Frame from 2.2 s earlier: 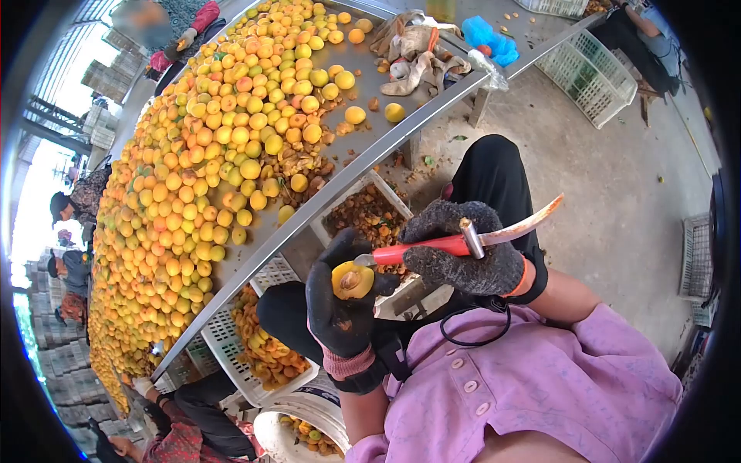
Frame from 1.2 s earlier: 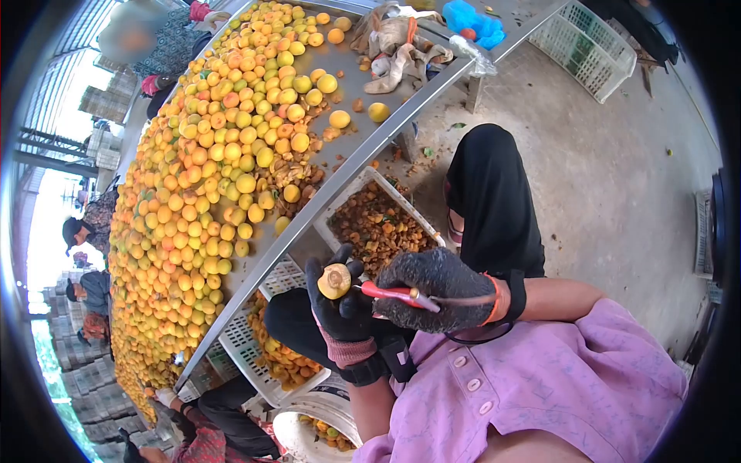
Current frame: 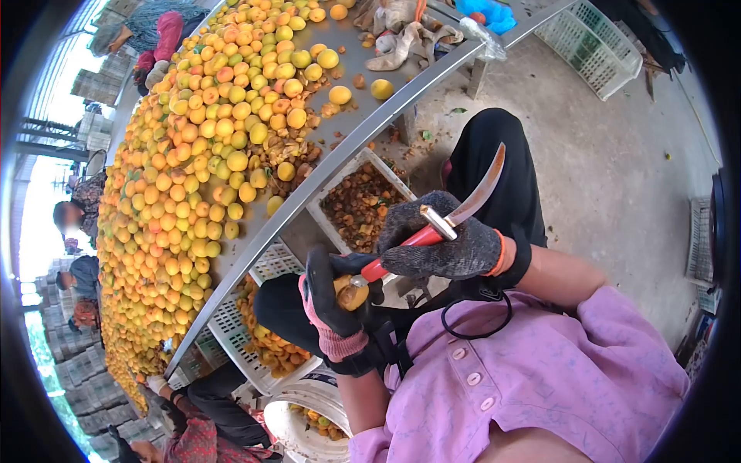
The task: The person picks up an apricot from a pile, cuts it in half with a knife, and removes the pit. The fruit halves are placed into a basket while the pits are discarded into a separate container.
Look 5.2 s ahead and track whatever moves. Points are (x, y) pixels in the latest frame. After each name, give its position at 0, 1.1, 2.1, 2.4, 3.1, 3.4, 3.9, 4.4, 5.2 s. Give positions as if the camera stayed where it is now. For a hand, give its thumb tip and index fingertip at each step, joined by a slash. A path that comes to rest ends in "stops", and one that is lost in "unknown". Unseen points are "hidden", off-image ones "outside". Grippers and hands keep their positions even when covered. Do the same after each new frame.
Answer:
red-handled curved knife: (440, 228) (379, 173) (338, 266) (357, 211) (332, 17) (352, 32) (334, 40) (300, 202) (308, 294)
yellow apricot half: (351, 292) (335, 264) (320, 244) (281, 275) hidden hidden hidden hidden hidden
orange apricot: hidden hidden hidden hidden hidden hidden hidden (279, 240) (289, 301)
left hand: (356, 264)/(327, 242) (356, 250)/(312, 216) (312, 230)/(305, 217) (262, 269)/(265, 247) (201, 259)/(188, 255) (227, 132)/(208, 131) (248, 153)/(234, 144) (299, 228)/(260, 214) (248, 293)/(276, 265)
right hand: (388, 269)/(383, 254) (345, 217)/(350, 213) (355, 267)/(333, 243) (359, 221)/(357, 205) (332, 38)/(337, 38) (344, 46)/(357, 48) (334, 56)/(343, 49) (316, 220)/(319, 202) (325, 313)/(337, 295)

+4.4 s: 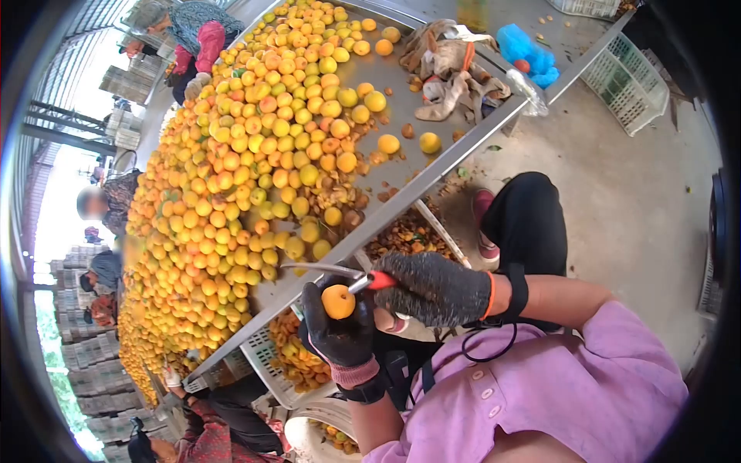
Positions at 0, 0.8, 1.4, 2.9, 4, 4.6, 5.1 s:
red-handled curved knife: (365, 279) (361, 346) (358, 350) (408, 292) (340, 286) (313, 220) (321, 199)
orange apricot: (338, 301) (344, 352) (313, 348) (372, 289) (298, 293) (293, 223) (252, 228)
left hand: (357, 292)/(321, 276) (308, 346)/(333, 320) (274, 358)/(277, 318) (375, 307)/(369, 277) (304, 284)/(309, 270) (299, 217)/(301, 210) (271, 222)/(271, 213)
right hand: (380, 298)/(380, 278) (374, 362)/(386, 348) (366, 383)/(369, 366) (418, 329)/(410, 296) (375, 302)/(372, 279) (322, 235)/(331, 227) (320, 225)/(327, 212)

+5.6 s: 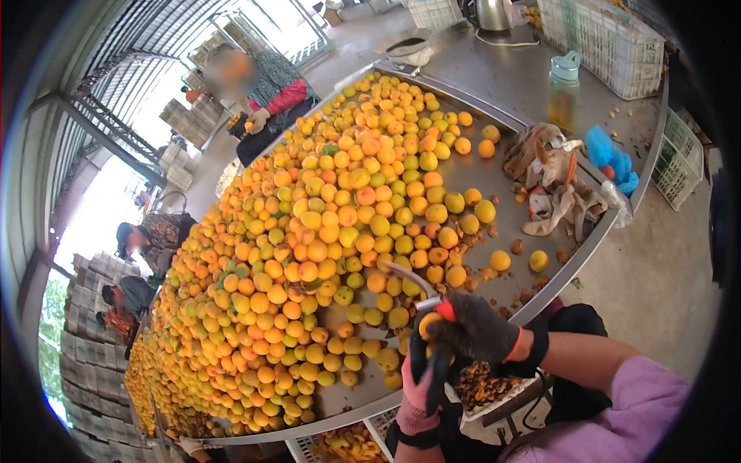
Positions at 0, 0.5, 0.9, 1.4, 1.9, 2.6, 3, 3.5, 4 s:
red-handled curved knife: (435, 301) (423, 305) (509, 284) (512, 304) (520, 292) (456, 377) (472, 357) (532, 249) (544, 235)
orange apricot: (430, 326) (401, 346) (413, 349) (425, 343) (431, 341) (420, 337) (416, 335) hidden hidden
left hand: (457, 352)/(439, 330) (419, 336)/(380, 319) (428, 346)/(383, 325) (443, 335)/(404, 312) (452, 333)/(410, 312) (408, 321)/(415, 318) (391, 320)/(407, 315) (459, 289)/(435, 274) (437, 290)/(415, 291)
right hand: (431, 334)/(428, 311) (428, 319)/(441, 308) (461, 314)/(466, 295) (470, 326)/(468, 322) (475, 313)/(475, 313) (439, 366)/(442, 351) (453, 355)/(451, 335) (508, 247)/(515, 252) (529, 230)/(531, 233)

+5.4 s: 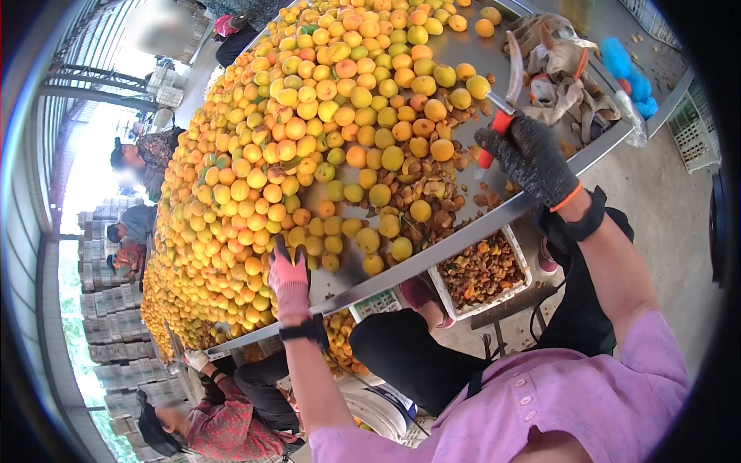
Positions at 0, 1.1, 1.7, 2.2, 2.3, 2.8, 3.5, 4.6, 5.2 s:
red-handled curved knife: (506, 110) (447, 255) (457, 371) (435, 371) (432, 368) (468, 392) (530, 367) (525, 347) (459, 306)
yellow apricot: hidden (367, 334) (441, 378) (417, 388) (413, 390) (437, 404) (521, 386) (489, 362) (409, 295)
left hand: (304, 252)/(279, 244) (382, 333)/(334, 301) (395, 371)/(447, 351) (370, 393)/(412, 357) (369, 396)/(404, 356) (366, 418)/(431, 380) (494, 426)/(520, 351) (478, 379)/(484, 335) (400, 314)/(386, 292)
right hand: (481, 143)/(492, 139) (463, 292)/(458, 262) (466, 390)/(476, 373) (443, 388)/(459, 372) (438, 386)/(452, 368) (469, 417)/(489, 393) (515, 400)/(517, 369) (536, 379)/(533, 353) (494, 334)/(486, 307)

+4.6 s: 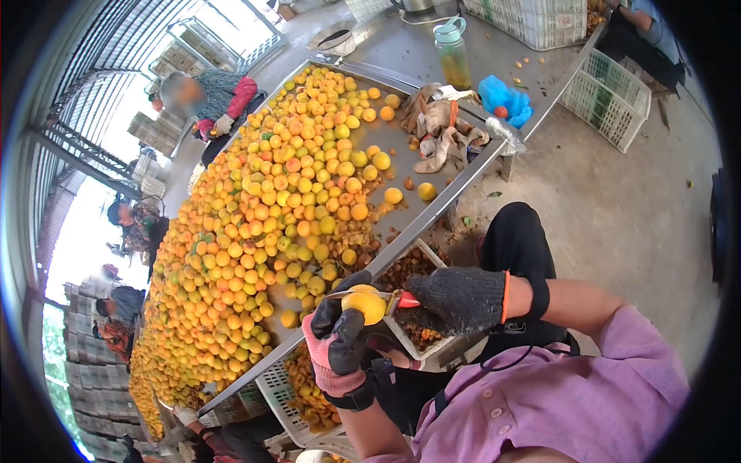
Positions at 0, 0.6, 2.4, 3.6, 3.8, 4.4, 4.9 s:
red-handled curved knife: (395, 297) (350, 278) hidden (322, 245) (326, 248) (328, 256) (327, 255)
yellow apricot: (364, 304) (324, 290) hidden (301, 244) (305, 246) (297, 253) (298, 256)
left hand: (353, 311)/(358, 290) (320, 302)/(311, 290) (306, 244)/(316, 245) (288, 241)/(308, 240) (293, 243)/(311, 242) (299, 244)/(296, 240) (296, 256)/(288, 248)
right hand: (419, 325)/(408, 305) (372, 294)/(363, 279) (338, 259)/(340, 259) (327, 252)/(333, 241) (325, 252)/(336, 242) (326, 262)/(322, 258) (316, 263)/(324, 267)

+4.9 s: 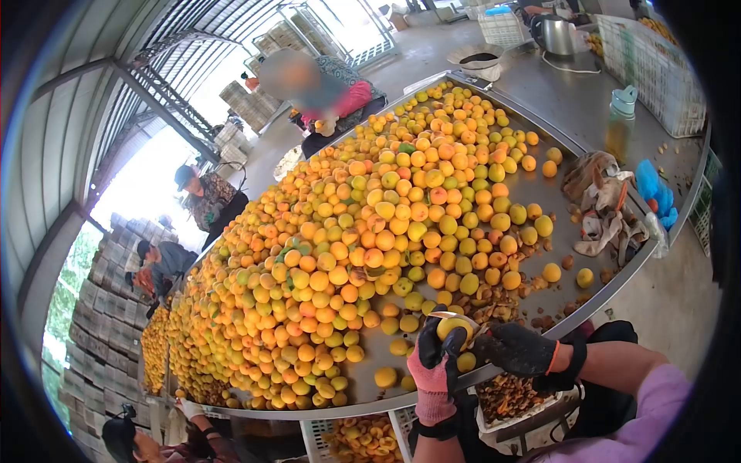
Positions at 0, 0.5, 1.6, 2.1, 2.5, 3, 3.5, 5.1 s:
red-handled curved knife: (477, 330) (478, 326) (472, 333) (480, 318) (502, 285) (500, 291) stops
yellow apricot: (455, 331) (451, 327) (437, 332) (404, 337) (436, 335) (464, 354) hidden hidden
left hand: (455, 331)/(441, 316) (457, 332)/(440, 322) (446, 324)/(427, 319) (389, 331)/(396, 315) (420, 323)/(432, 309) (443, 330)/(469, 321) (435, 324)/(467, 310) (398, 364)/(394, 356)
right hand: (477, 347)/(478, 348) (485, 357)/(486, 345) (468, 361)/(477, 348) (481, 341)/(479, 331) (488, 310)/(497, 282) (460, 358)/(461, 338) (425, 392)/(419, 377) (379, 419)/(364, 406)

